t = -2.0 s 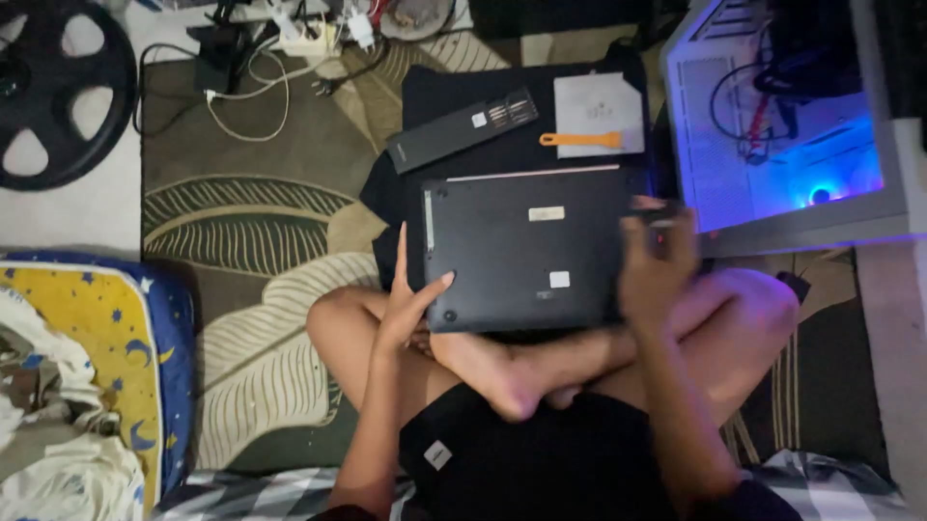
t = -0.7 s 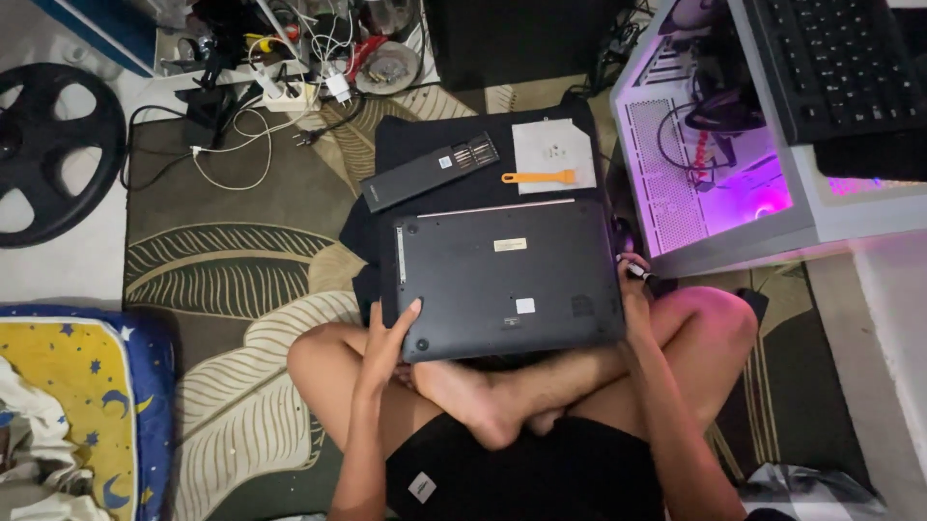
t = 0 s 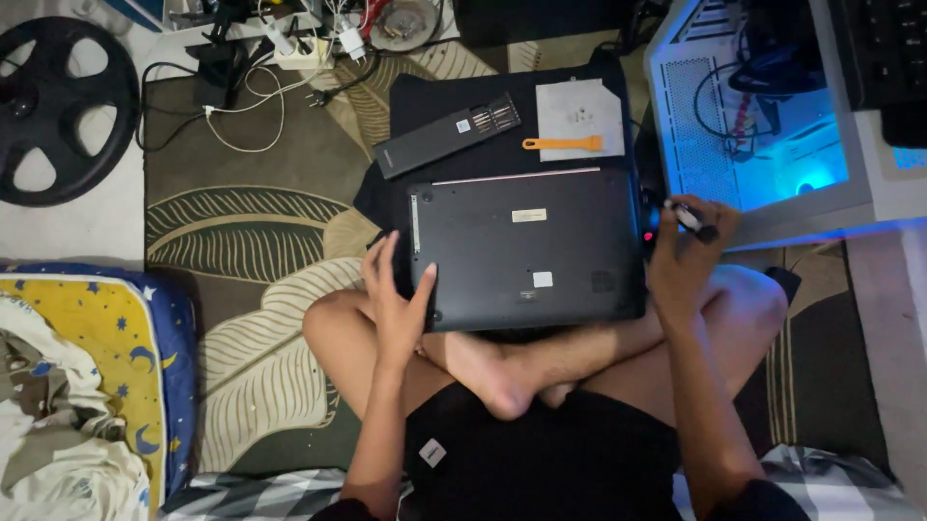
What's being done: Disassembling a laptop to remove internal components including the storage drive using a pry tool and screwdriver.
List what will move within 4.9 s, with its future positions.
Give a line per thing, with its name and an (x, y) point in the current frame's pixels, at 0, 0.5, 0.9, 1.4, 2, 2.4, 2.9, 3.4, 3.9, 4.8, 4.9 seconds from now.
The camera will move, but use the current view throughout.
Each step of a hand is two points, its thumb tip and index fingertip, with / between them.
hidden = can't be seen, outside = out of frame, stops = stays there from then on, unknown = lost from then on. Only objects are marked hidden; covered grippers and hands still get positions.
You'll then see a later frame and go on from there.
black laptop bottom cover: (526, 250) (526, 250) (526, 250) (524, 252) (522, 248) (298, 158) (229, 191) (360, 178) (364, 162) stops
black and silver screwdriver: (690, 220) (505, 153) (488, 170) stops
left hand: (437, 267)/(395, 229) (452, 241)/(417, 214) (448, 239)/(425, 227) (438, 240)/(428, 243) (437, 254)/(421, 220) (276, 303)/(220, 277) (315, 269)/(294, 269) (379, 261)/(376, 271) (372, 246)/(368, 255) (348, 274)/(332, 266) (398, 271)/(388, 263)
right hand: (667, 206)/(673, 197) (516, 163)/(519, 143) (533, 183)/(518, 159) (566, 269)/(576, 224) (607, 258)/(605, 228) (684, 285)/(676, 283) (647, 289)/(636, 288) (643, 291)/(635, 290) (644, 292)/(632, 290) (615, 239)/(604, 240) (564, 241)/(559, 237)

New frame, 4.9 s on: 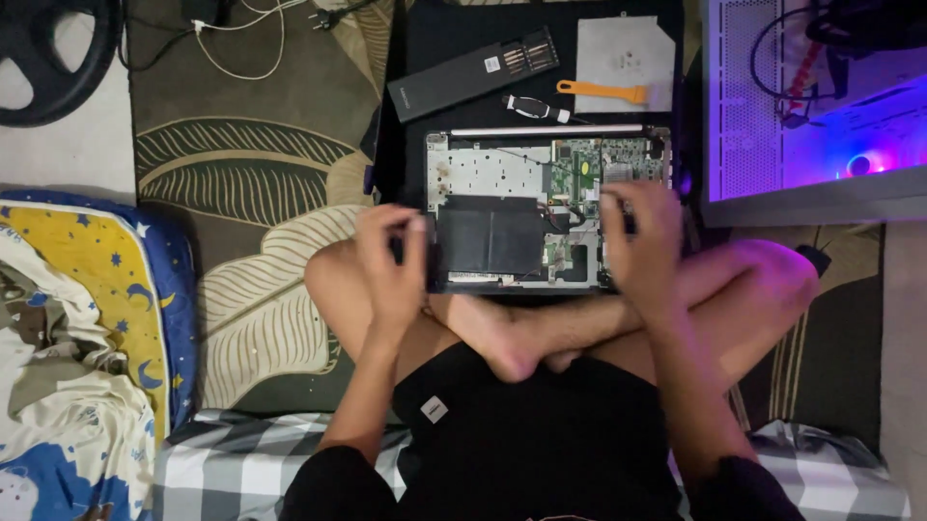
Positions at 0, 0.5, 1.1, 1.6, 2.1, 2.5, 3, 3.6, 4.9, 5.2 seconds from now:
black laptop battery: (490, 236) (490, 236) (490, 236) (490, 236) (490, 236) (490, 236) (501, 234) (515, 220) (498, 213) (496, 214)
small orange brush: (607, 91) (607, 91) (607, 91) (607, 91) (607, 91) (607, 91) (607, 91) (607, 91) (601, 79) (607, 144)
left hand: (420, 218)/(409, 208) (504, 210)/(507, 190) (504, 213)/(509, 195) (506, 213)/(509, 194) (505, 212)/(508, 194) (503, 212)/(501, 193) (506, 200)/(499, 200) (465, 201)/(469, 194) (420, 188)/(488, 183) (417, 187)/(489, 183)
right hand: (608, 195)/(604, 191) (564, 204)/(573, 210) (560, 205)/(571, 214) (562, 208)/(572, 215) (562, 218)/(570, 228) (569, 206)/(578, 206) (589, 201)/(592, 201) (584, 233)/(589, 202) (605, 82)/(619, 74) (591, 144)/(603, 145)

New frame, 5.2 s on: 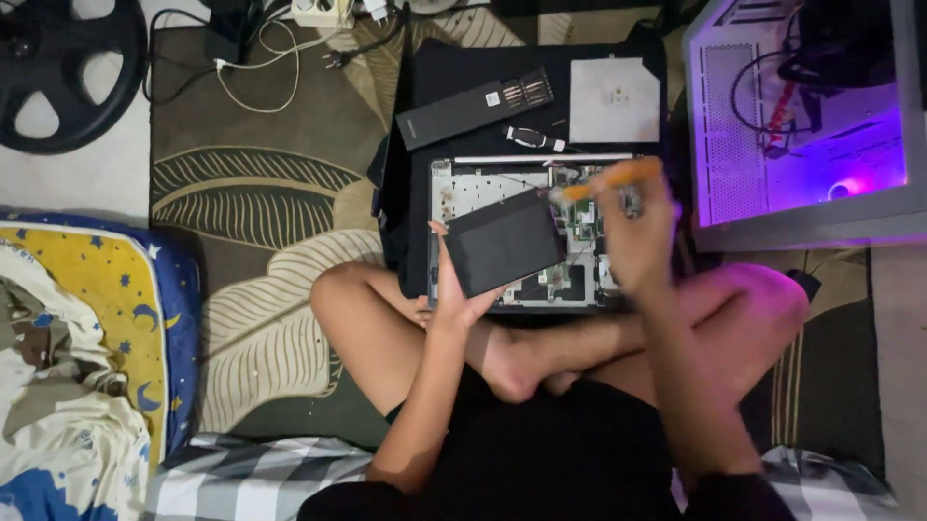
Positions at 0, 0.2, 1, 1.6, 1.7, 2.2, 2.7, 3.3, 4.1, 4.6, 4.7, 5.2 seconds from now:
black laptop battery: (503, 243) (504, 243) (506, 256) (504, 255) (501, 258) (500, 255) (494, 258) (498, 256) (502, 250) (559, 228) (554, 235) (524, 281)
small orange brush: (608, 179) (583, 208) (487, 269) (516, 295) (556, 229) (546, 271) (510, 244) (564, 222) (636, 220) (663, 283) (635, 298) (606, 326)
left hand: (427, 217)/(496, 214) (433, 216)/(497, 217) (442, 216)/(500, 237) (434, 209)/(512, 206) (433, 206)/(512, 208) (423, 205)/(509, 202) (419, 204)/(506, 209) (416, 203)/(510, 200) (412, 204)/(501, 200) (442, 231)/(490, 192) (487, 271)/(494, 186) (459, 247)/(517, 232)
right hand: (593, 179)/(604, 180) (565, 202)/(572, 210) (478, 264)/(488, 275) (523, 287)/(519, 298) (537, 252)/(540, 265) (538, 261)/(542, 273) (506, 252)/(500, 262) (539, 215)/(552, 230) (620, 220)/(599, 238) (593, 248)/(635, 299) (571, 268)/(606, 308) (551, 331)/(559, 312)

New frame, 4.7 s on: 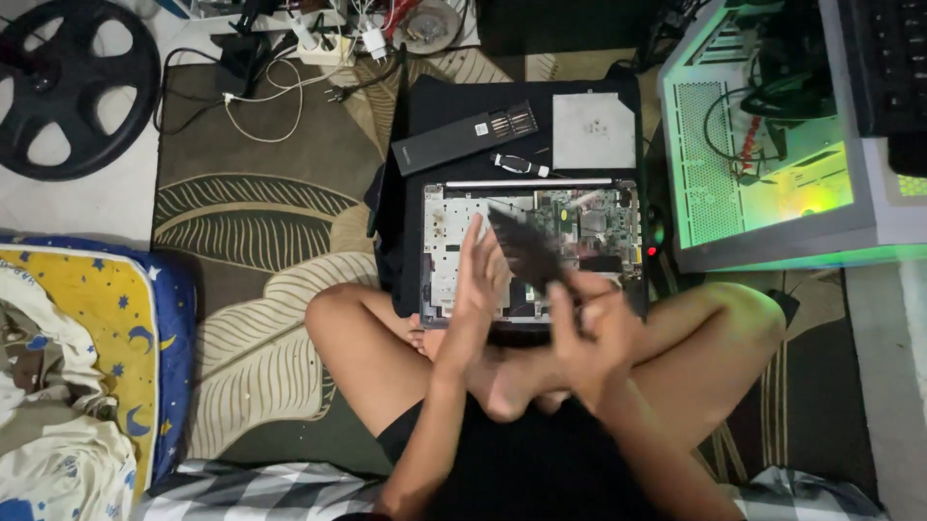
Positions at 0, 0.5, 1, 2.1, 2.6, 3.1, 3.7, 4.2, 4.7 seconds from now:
black laptop battery: (530, 255) (506, 301) (512, 308) (515, 297) (547, 298) (628, 125) (586, 125) (580, 136) (580, 136)
small orange brush: (608, 314) (580, 338) (560, 293) (586, 292) (635, 277) (699, 148) (661, 137) (501, 218) (466, 224)
left hand: (471, 290)/(479, 216) (447, 273)/(501, 258) (451, 268)/(510, 260) (448, 261)/(518, 251) (482, 267)/(507, 255) (477, 264)/(479, 240) (473, 260)/(476, 241) (457, 249)/(458, 228) (474, 263)/(468, 241)
right hand: (550, 289)/(583, 325) (531, 346)/(538, 328) (548, 308)/(538, 303) (594, 306)/(562, 304) (590, 273)/(620, 275) (677, 131)/(701, 141) (636, 139)/(654, 128) (510, 232)/(492, 207) (530, 175)/(531, 158)

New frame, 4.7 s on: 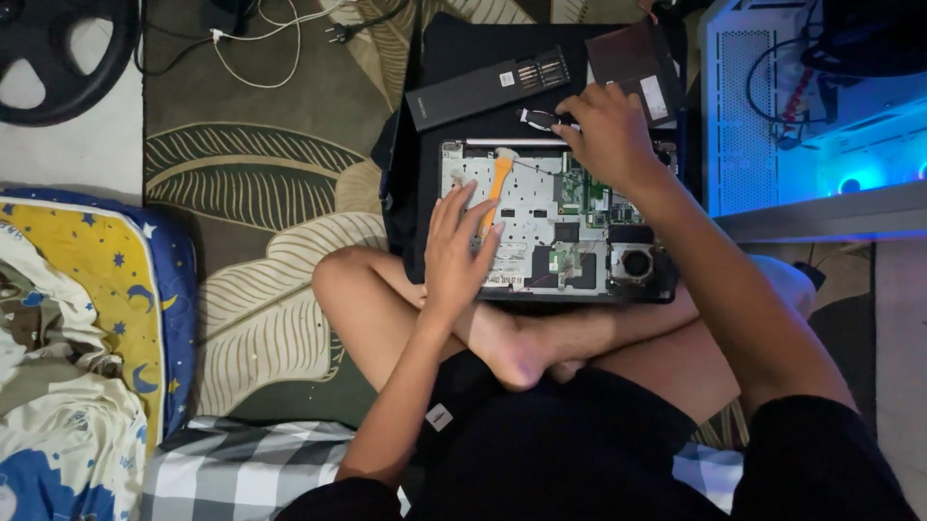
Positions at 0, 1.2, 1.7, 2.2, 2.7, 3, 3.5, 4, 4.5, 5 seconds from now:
black and silver screwdriver: (545, 120) (540, 276) (522, 299) (517, 298) (518, 300) (515, 304) (523, 296) (521, 297) stops
right hand: (562, 129)/(564, 109) (532, 287)/(569, 249) (506, 302)/(513, 303) (518, 301)/(503, 285) (504, 305)/(507, 289) (504, 306)/(513, 295) (510, 299)/(530, 280) (508, 303)/(523, 280) (510, 303)/(521, 286) (508, 305)/(518, 288)

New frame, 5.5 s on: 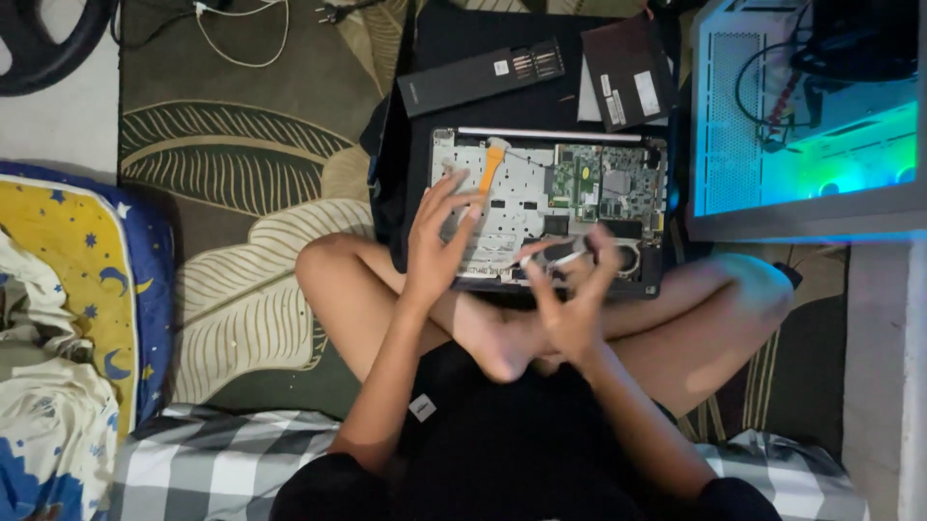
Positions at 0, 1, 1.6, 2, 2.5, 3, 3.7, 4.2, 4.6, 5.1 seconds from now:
black and silver screwdriver: (562, 260) (645, 238) (627, 297) (617, 270) (536, 223) stops
left hand: (476, 208)/(484, 195) (520, 194)/(522, 188) (472, 101)/(473, 90) (466, 142)/(455, 118) (435, 264)/(436, 248) (428, 266)/(409, 303) (477, 232)/(465, 245) stops
right hand: (534, 272)/(589, 229) (632, 239)/(649, 218) (632, 304)/(626, 278) (612, 275)/(606, 258) (531, 226)/(547, 183) (657, 238)/(682, 251) (645, 253)/(647, 252) (653, 270)/(661, 268) (650, 274)/(657, 271) (649, 271)/(652, 269)

